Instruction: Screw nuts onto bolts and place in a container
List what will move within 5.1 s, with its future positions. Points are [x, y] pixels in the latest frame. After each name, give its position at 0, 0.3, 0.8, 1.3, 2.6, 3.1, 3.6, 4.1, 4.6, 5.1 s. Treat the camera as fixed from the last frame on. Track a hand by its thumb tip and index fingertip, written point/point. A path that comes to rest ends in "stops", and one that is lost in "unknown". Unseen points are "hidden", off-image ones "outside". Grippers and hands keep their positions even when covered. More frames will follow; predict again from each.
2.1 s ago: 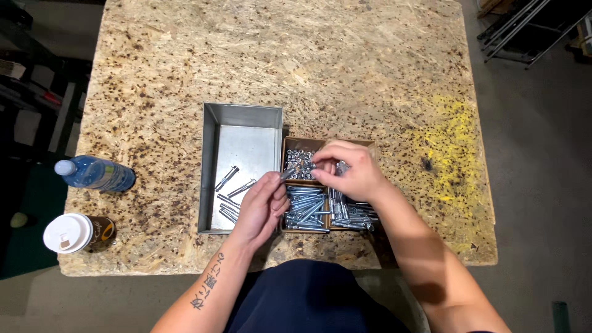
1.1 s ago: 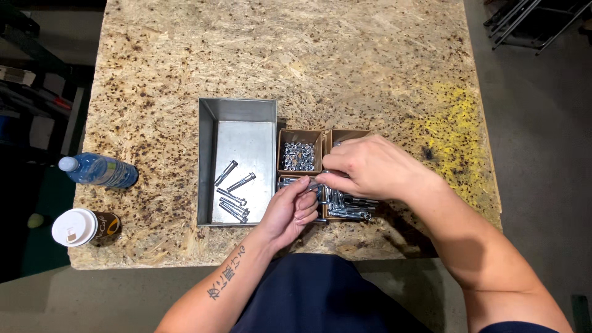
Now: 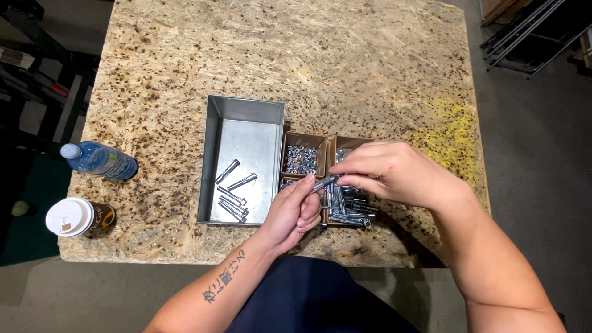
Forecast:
steel bolt with sleeve: [321, 184] [319, 185] [320, 187] [322, 189] [299, 169] [251, 154] [279, 158] [317, 169] [318, 179] [312, 191]
flat steel washer: hidden hidden hidden hidden hidden hidden [350, 154] [330, 160] [327, 172] [329, 178]
right hand: [341, 180]/[333, 175] [332, 174]/[343, 175] [342, 184]/[349, 170] [348, 183]/[338, 186] [346, 164]/[347, 163] [341, 178]/[346, 173] [355, 163]/[354, 162] [335, 164]/[331, 158] [368, 163]/[345, 164] [349, 181]/[356, 176]

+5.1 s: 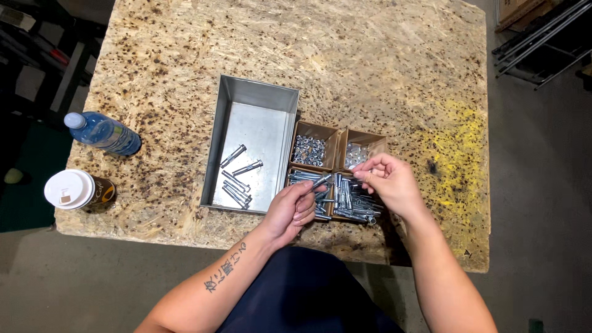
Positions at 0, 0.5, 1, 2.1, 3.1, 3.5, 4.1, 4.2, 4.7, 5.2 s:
steel bolt with sleeve: [320, 182] [327, 181] [335, 184] [332, 186] [339, 189] [332, 183] [337, 188] stops
steel hex nut: hidden hidden [351, 178] [347, 181] [360, 186] [347, 176] [353, 182] [349, 185] [348, 188] [348, 181]
flat steel washer: [343, 170] [343, 175] [343, 181] hidden [351, 187] [343, 178] [347, 183] [345, 185] [344, 189] [344, 182]
left hand: [312, 184]/[327, 186] [316, 183]/[333, 185] [325, 184]/[338, 190] [325, 185]/[338, 193] [331, 184]/[339, 196] [327, 180]/[341, 190] stops
right hand: [358, 175]/[365, 171] [361, 167]/[356, 156] [349, 183]/[343, 168] [344, 184]/[348, 178] [346, 196]/[375, 196] [393, 177]/[370, 166] [396, 195]/[358, 162] [402, 182]/[382, 200] [388, 191]/[352, 176] [380, 190]/[360, 198]

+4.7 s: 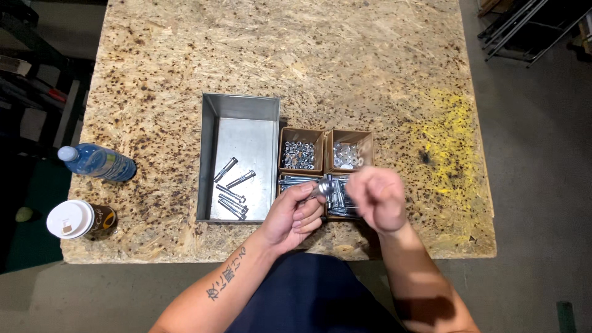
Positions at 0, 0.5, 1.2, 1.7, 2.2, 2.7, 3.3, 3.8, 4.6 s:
steel bolt with sleeve: [314, 191] [314, 187] [310, 184] [240, 179] [230, 178] stops
steel hex nut: [327, 187] [326, 180] [320, 178] [250, 183] [242, 186] [233, 190] stops
flat steel washer: [324, 188] [323, 182] [318, 180] [247, 182] [240, 185] [233, 188] stops
threaded steel bolt: hidden hidden hidden hidden hidden [295, 183] [310, 182] [301, 197] [283, 176]
steel anchor sleeve: hidden hidden hidden hidden [344, 200] [358, 186] [342, 180] [301, 198] [283, 177]
left hand: [313, 186]/[327, 196] [312, 184]/[328, 193] [304, 181]/[322, 190] [239, 186]/[239, 183] [284, 191]/[283, 182] [285, 187]/[283, 185] [293, 181]/[298, 179] [306, 175]/[312, 193] [271, 169]/[283, 178]
right hand: [370, 185]/[335, 175] [363, 185]/[346, 195] [381, 169]/[368, 186] [355, 202]/[357, 197] [339, 204]/[347, 205] [357, 191]/[360, 188] [363, 178]/[357, 174] [324, 183]/[321, 169] [346, 151]/[345, 153]

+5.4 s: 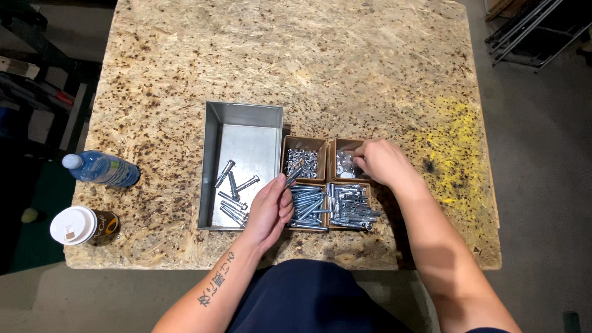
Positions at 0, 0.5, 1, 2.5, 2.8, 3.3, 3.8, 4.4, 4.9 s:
threaded steel bolt: [291, 179] [302, 178] [285, 182] [285, 177] [302, 186] [304, 191] [302, 190] [311, 201] [314, 200]
steel anchor sleeve: [291, 179] [301, 179] [284, 183] [284, 178] [301, 187] [303, 192] [302, 191] [310, 202] [313, 201]
flat steel washer: [352, 154] [311, 170] [292, 175] [291, 169] [309, 183] [313, 185] [311, 183] [318, 196] [324, 194]
steel hex nut: hidden hidden hidden [301, 159] [313, 180] [316, 183] [314, 181] [322, 197] [330, 197]
left hand: [282, 176]/[293, 183] [292, 175]/[306, 182] [279, 176]/[291, 185] [276, 176]/[288, 182] [295, 181]/[306, 190] [300, 182]/[311, 199] [300, 178]/[313, 197] [313, 187]/[324, 209] [312, 188]/[324, 210]
right hand: [358, 164]/[359, 170] [317, 173]/[312, 171] [312, 154]/[308, 150] [299, 165]/[300, 153] [314, 187]/[309, 174] [305, 200]/[326, 186] [340, 183]/[327, 171] [327, 199]/[324, 183] [331, 198]/[348, 202]

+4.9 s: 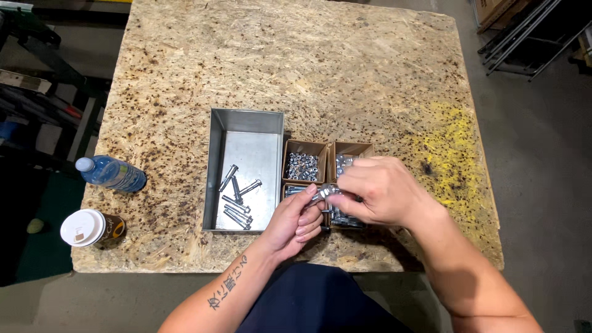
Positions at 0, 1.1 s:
right hand: [332, 191]/[348, 196] [327, 208]/[342, 195]

